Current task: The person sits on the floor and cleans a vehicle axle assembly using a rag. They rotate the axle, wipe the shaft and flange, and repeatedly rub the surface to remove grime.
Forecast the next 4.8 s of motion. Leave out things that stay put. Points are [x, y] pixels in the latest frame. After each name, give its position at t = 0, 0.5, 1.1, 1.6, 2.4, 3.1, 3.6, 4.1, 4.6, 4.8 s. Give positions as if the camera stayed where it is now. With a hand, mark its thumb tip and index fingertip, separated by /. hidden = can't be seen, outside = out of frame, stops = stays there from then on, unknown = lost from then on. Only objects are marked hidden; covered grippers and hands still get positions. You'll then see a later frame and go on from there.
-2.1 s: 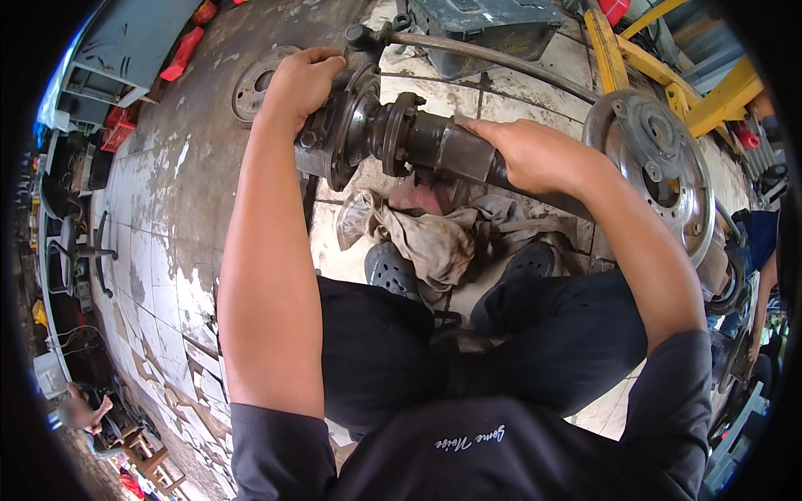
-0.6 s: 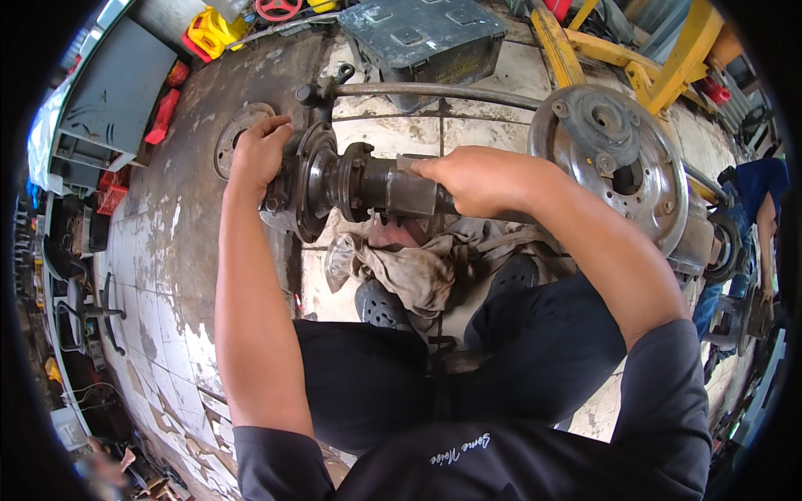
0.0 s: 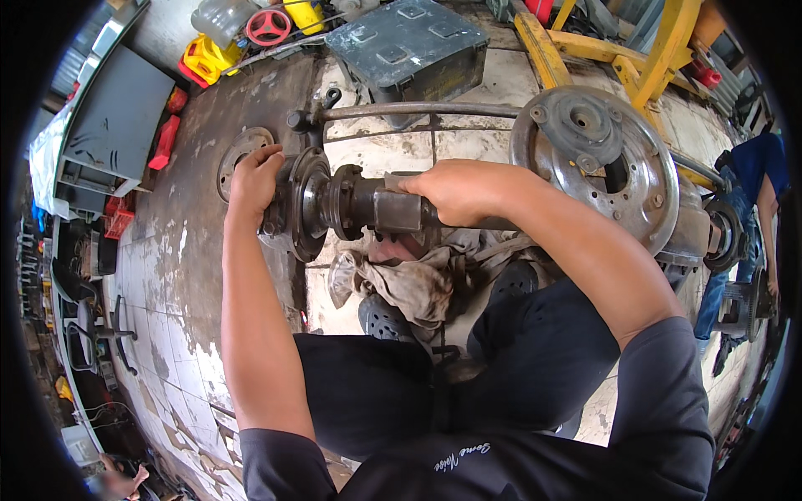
small piece of brown sandpaper: [396, 183] [396, 184] [382, 190] [374, 187] [384, 188] [404, 182] [407, 176] [395, 179] [397, 178] [406, 180]
right hand: [448, 206]/[414, 195] [448, 206]/[406, 193] [437, 213]/[392, 196] [424, 212]/[375, 193] [438, 210]/[401, 195] [450, 207]/[417, 192] [456, 199]/[405, 179] [452, 201]/[399, 178] [449, 202]/[403, 177] [454, 201]/[410, 180]

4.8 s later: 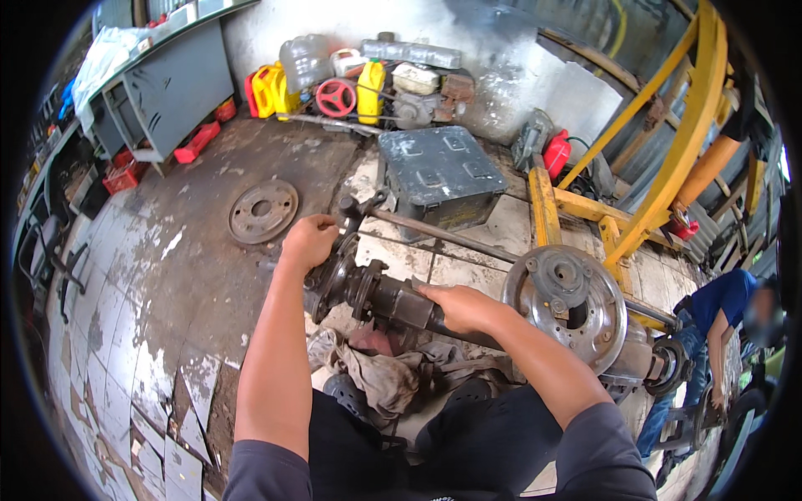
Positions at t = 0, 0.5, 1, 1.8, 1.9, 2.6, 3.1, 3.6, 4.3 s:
right hand: [450, 311]/[419, 285] [451, 309]/[423, 284] [446, 308]/[411, 283] [446, 312]/[420, 293] [446, 312]/[424, 293] [445, 316]/[434, 309] [454, 317]/[445, 314] stops

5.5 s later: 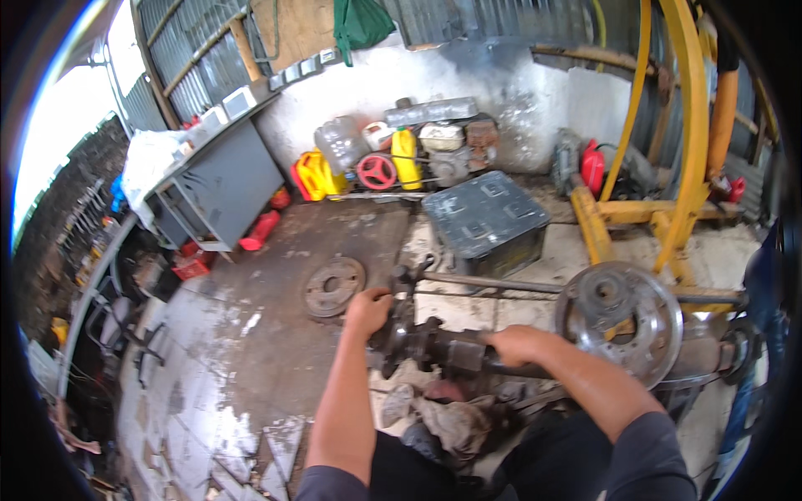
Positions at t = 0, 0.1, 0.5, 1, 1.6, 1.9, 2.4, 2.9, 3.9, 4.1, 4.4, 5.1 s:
right hand: [506, 358]/[482, 342] [514, 355]/[489, 337] [522, 351]/[500, 336] [516, 352]/[502, 342] [518, 353]/[512, 351] stops

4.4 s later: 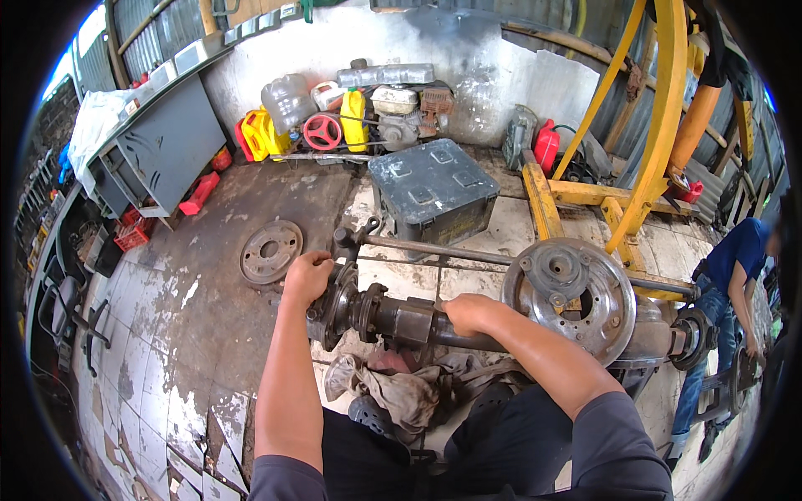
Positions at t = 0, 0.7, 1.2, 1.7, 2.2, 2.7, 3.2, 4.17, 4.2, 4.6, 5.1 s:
small piece of brown sandpaper: [440, 304] [437, 304] [436, 306] [433, 303] [419, 303] [405, 307] [418, 301] [405, 310] [409, 310] [420, 303] [419, 301]
right hand: [465, 325]/[455, 317] [462, 327]/[454, 323] [463, 329]/[454, 323] [460, 328]/[442, 316] [441, 326]/[423, 312] [438, 331]/[421, 321] [446, 326]/[425, 315] [446, 330]/[415, 313] [446, 331]/[414, 314] [444, 330]/[421, 306] [412, 328]/[425, 311]

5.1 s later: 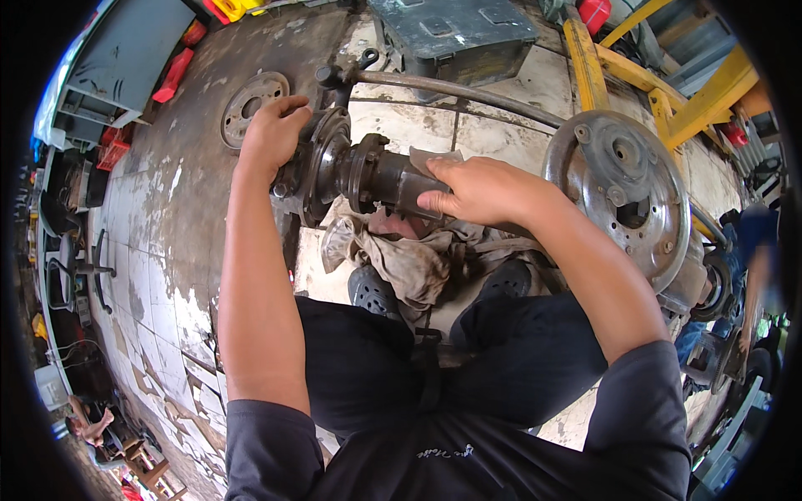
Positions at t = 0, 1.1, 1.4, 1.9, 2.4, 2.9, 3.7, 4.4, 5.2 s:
small piece of brown sandpaper: [430, 162] [429, 166] [425, 164] [424, 169] [423, 162] [429, 162] [427, 154] [451, 172] [447, 167]
right hand: [419, 201]/[437, 174] [416, 199]/[441, 189] [413, 195]/[436, 184] [426, 219]/[433, 171] [418, 210]/[429, 166] [411, 191]/[437, 185] [436, 155]/[458, 176] [484, 196]/[453, 167] [493, 193]/[450, 167]

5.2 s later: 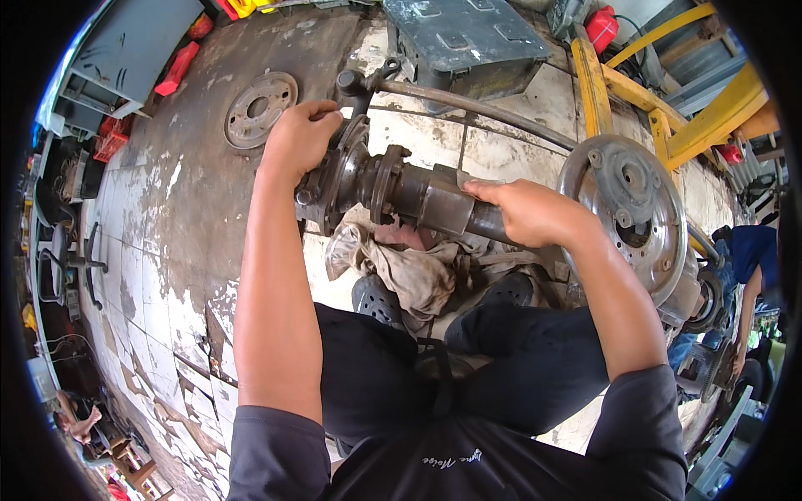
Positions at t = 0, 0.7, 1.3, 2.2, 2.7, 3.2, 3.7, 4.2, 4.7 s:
small piece of brown sandpaper: [466, 182] [497, 187] [491, 184] [496, 189] [488, 188] [486, 191] [480, 191] [488, 188] [491, 186]
left hand: [337, 116]/[329, 108] [329, 110]/[328, 101] [329, 111]/[325, 104] [323, 112]/[318, 103] stops
right hand: [509, 210]/[468, 182] [479, 247]/[492, 187] [479, 253]/[489, 192] [490, 247]/[501, 185] [489, 250]/[501, 190] [483, 250]/[502, 195] [480, 248]/[498, 196] [486, 243]/[504, 194] [482, 240]/[501, 190]

